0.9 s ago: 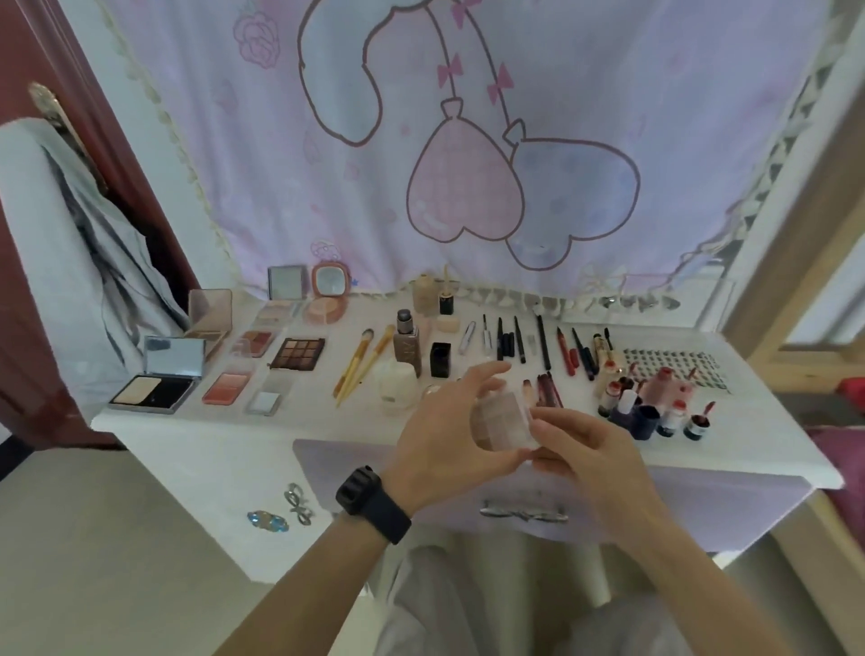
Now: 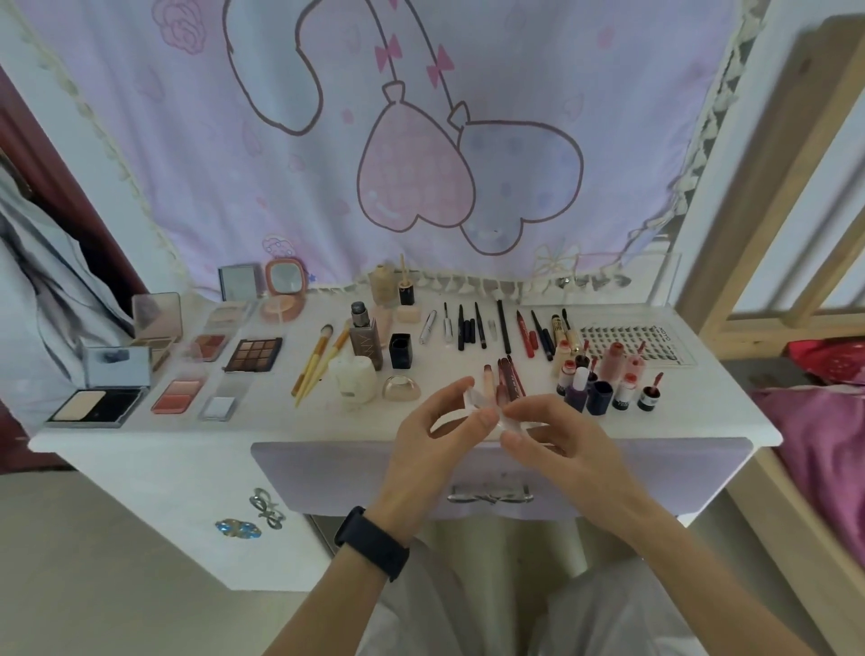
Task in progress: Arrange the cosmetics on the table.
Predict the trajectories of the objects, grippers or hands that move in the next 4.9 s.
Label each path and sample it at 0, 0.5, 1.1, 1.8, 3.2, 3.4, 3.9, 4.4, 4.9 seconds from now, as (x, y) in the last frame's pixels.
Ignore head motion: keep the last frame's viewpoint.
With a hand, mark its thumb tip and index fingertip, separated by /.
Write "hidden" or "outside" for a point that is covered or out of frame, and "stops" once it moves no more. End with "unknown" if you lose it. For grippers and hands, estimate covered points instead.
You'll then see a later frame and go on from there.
clear plastic eyeshadow palette: (489, 411) (459, 399) (453, 388) (462, 405) (339, 376) (255, 348) (125, 279) (165, 233) (190, 248)
left hand: (500, 413)/(474, 376) (487, 400)/(458, 371) (479, 389)/(452, 364) (503, 423)/(464, 356) (357, 413)/(323, 336) (280, 379)/(237, 320) (151, 291)/(98, 267) (185, 256)/(144, 238) (216, 262)/(171, 251)
right hand: (506, 432)/(501, 411) (496, 399)/(474, 382) (482, 385)/(462, 372) (477, 385)/(477, 378) (431, 357)/(416, 355) (393, 397)/(430, 357) (375, 403)/(423, 356) (377, 411)/(434, 393) (373, 402)/(434, 384)

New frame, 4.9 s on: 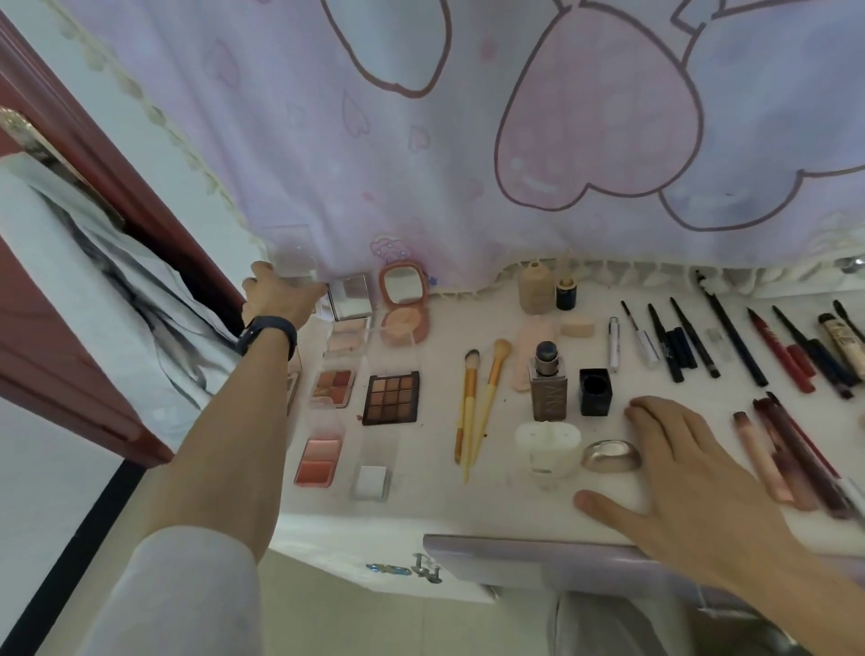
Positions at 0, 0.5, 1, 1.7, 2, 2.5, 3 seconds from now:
clear plastic eyeshadow palette: (295, 268) (301, 290) (305, 305) (305, 323) (305, 333) stops
left hand: (326, 282)/(275, 273) (332, 312)/(283, 313) (312, 326)/(295, 335) (317, 311)/(307, 292) (429, 414)/(419, 373) (594, 557)/(570, 504) (622, 577)/(592, 505)
right hand: (581, 484)/(642, 433) (581, 484)/(637, 427) (580, 483)/(634, 423) (599, 494)/(623, 403) (592, 493)/(626, 403) (653, 529)/(667, 444) (698, 599)/(692, 506)

